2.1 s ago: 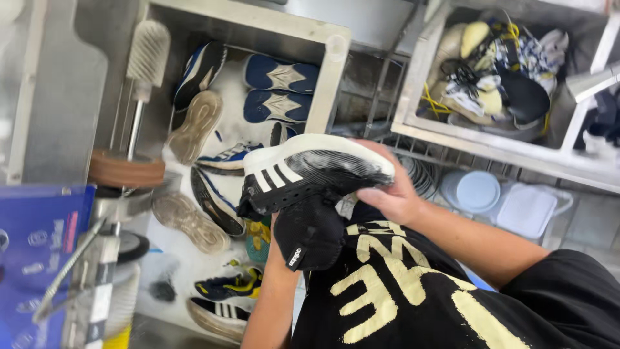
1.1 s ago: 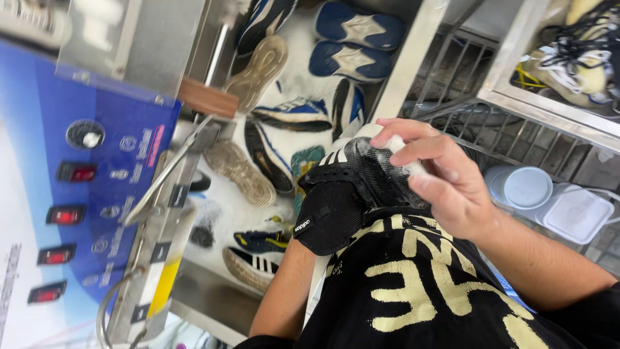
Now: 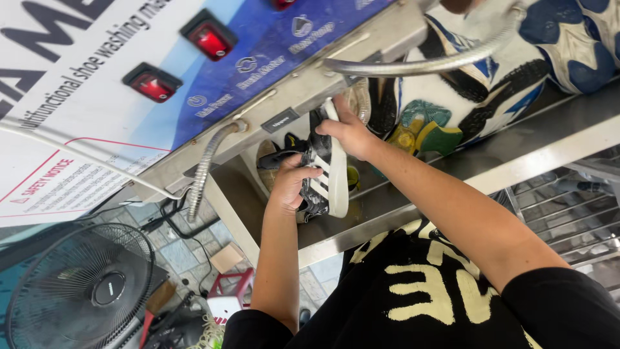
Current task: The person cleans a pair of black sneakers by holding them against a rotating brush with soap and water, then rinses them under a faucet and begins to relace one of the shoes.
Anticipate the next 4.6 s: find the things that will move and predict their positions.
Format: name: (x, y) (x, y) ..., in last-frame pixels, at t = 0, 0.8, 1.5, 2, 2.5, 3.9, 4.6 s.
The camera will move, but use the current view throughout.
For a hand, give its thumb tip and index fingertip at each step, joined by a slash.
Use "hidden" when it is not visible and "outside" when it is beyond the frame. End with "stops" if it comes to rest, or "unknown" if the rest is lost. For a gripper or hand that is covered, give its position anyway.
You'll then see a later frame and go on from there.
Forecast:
black Adidas sneaker with white sole: (324, 163) (442, 103) (481, 91) (566, 128) outside outside outside
left hand: (319, 171)/(320, 158) (436, 110)/(441, 91) (457, 126)/(463, 107) (568, 122)/(577, 112) outside outside outside
right hand: (323, 128)/(330, 96) (467, 42)/(458, 20) (520, 44)/(513, 2) (518, 220)/(562, 151) outside outside outside

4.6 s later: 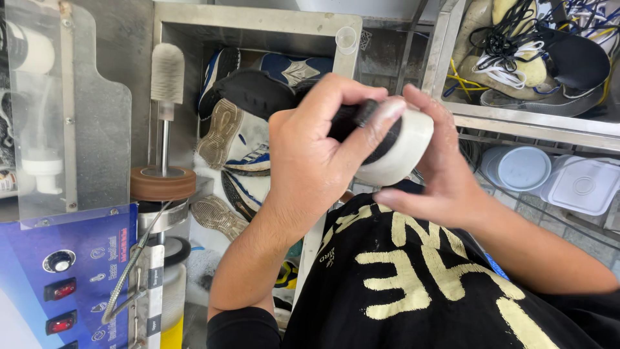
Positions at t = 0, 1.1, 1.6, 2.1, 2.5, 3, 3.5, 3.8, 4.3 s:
black Adidas sneaker with white sole: (373, 131) (251, 205) (257, 203) (254, 205) (251, 205) (204, 193) (215, 198) (211, 199) (227, 192)
left hand: (402, 117)/(384, 106) (231, 195)/(234, 189) (234, 192)/(234, 184) (234, 198)/(232, 190) (233, 202)/(232, 192) (229, 201)/(224, 188) (252, 202)/(239, 193) (244, 200)/(232, 192) (227, 182)/(230, 181)
right hand: (389, 197)/(411, 92) (248, 212)/(241, 188) (238, 202)/(234, 193) (239, 203)/(233, 190) (246, 206)/(238, 187) (204, 197)/(186, 165) (185, 174)/(193, 176) (190, 179)/(195, 181) (217, 168)/(222, 181)

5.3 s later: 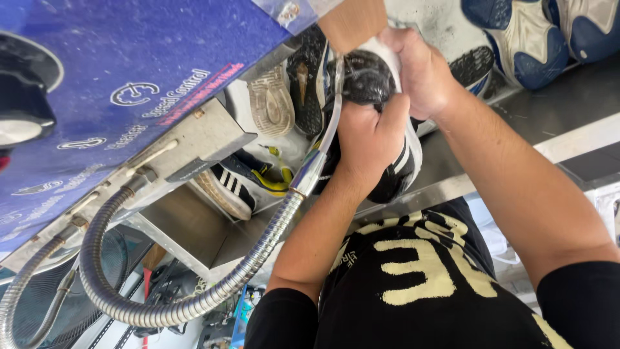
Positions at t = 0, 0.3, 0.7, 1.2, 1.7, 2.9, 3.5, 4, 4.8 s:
black Adidas sneaker with white sole: (378, 102) (387, 104) (405, 155) (408, 135) (369, 110) outside outside outside hidden
left hand: (400, 91)/(397, 88) (417, 127)/(412, 113) (446, 175)/(449, 144) (420, 169)/(426, 146) (368, 98)/(371, 80) outside outside (611, 254)/outside (354, 197)/(343, 177)
right hand: (391, 29)/(360, 43) (434, 56)/(376, 50) (458, 128)/(440, 99) (460, 151)/(424, 70) (380, 86)/(380, 36) outside outside outside (610, 210)/(612, 210)

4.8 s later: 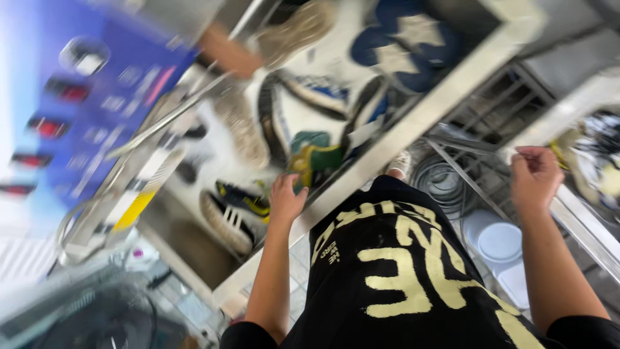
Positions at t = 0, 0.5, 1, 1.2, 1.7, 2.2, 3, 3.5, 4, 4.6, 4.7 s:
small navy and yellow sneaker: (244, 199) (248, 199) (262, 186) (256, 185) (259, 182) stops
black white-striped sneaker with tan sole: (227, 224) (227, 224) (227, 224) (227, 224) (227, 224) (218, 218) (215, 216) (215, 216) (215, 216) hidden hidden
left hand: (306, 188)/(295, 175) (269, 205)/(251, 208) (269, 203)/(259, 196) (279, 206)/(247, 201) (291, 205)/(255, 194) (245, 225)/(230, 223) (213, 209)/(223, 205) (218, 212)/(226, 209) (354, 170)/(361, 172) (525, 159)/(517, 158) (505, 164)/(500, 160)
right hand: (517, 155)/(520, 155) (343, 158)/(341, 153) (340, 156)/(334, 141) (333, 160)/(321, 141) (336, 154)/(322, 131) (363, 106)/(362, 92) (318, 165)/(318, 158) (334, 177)/(336, 172) (590, 248)/(586, 247) outside outside

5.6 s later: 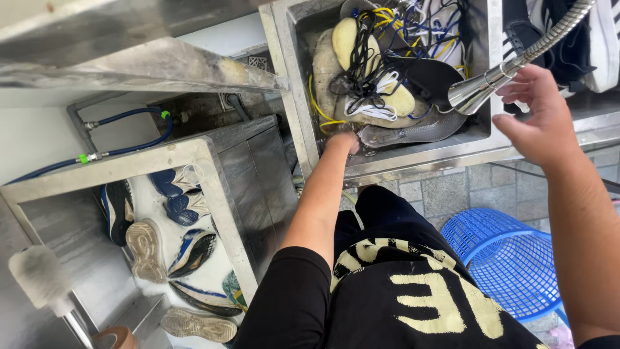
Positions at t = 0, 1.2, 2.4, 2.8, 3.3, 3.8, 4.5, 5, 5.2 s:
left hand: (357, 144)/(354, 140) (350, 143)/(349, 139) (395, 68)/(407, 83) (397, 64)/(419, 68) (403, 85)/(406, 83) (396, 78)/(395, 61) (410, 81)/(397, 60) (398, 65)/(393, 51) (418, 88)/(404, 69)
right hand: (500, 118)/(516, 76) (542, 0)/outside (487, 128)/(501, 110) (488, 128)/(502, 110) (415, 97)/(407, 101) (409, 91)/(391, 71) (417, 76)/(395, 64) (409, 89)/(385, 80) (420, 80)/(406, 61)

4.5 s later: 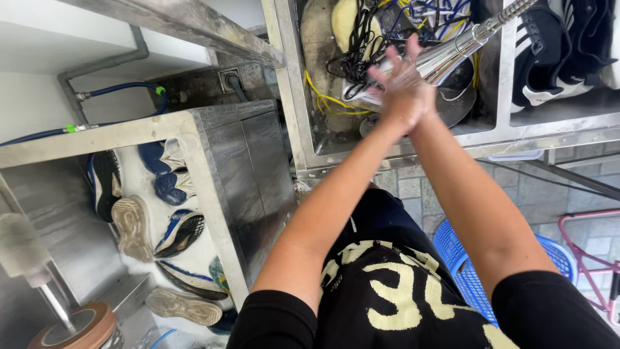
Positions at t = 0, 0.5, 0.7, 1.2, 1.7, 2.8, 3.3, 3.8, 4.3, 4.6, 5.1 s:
left hand: (415, 64)/(403, 41) (404, 46)/(400, 31) (423, 72)/(410, 51) (421, 64)/(425, 46) (371, 48)/(389, 46) (407, 77)/(412, 71) (397, 71)/(401, 76) (397, 78)/(398, 81) (389, 78)/(391, 81) (368, 83)/(412, 82) outside
right hand: (423, 58)/(401, 45) (414, 72)/(388, 63) (426, 64)/(413, 43) (427, 54)/(406, 44) (414, 44)/(401, 59) (438, 77)/(424, 75) (439, 81)/(425, 79) (436, 83)/(425, 81) (432, 86)/(424, 85) (437, 84)/(428, 84) (482, 51)/(481, 46)

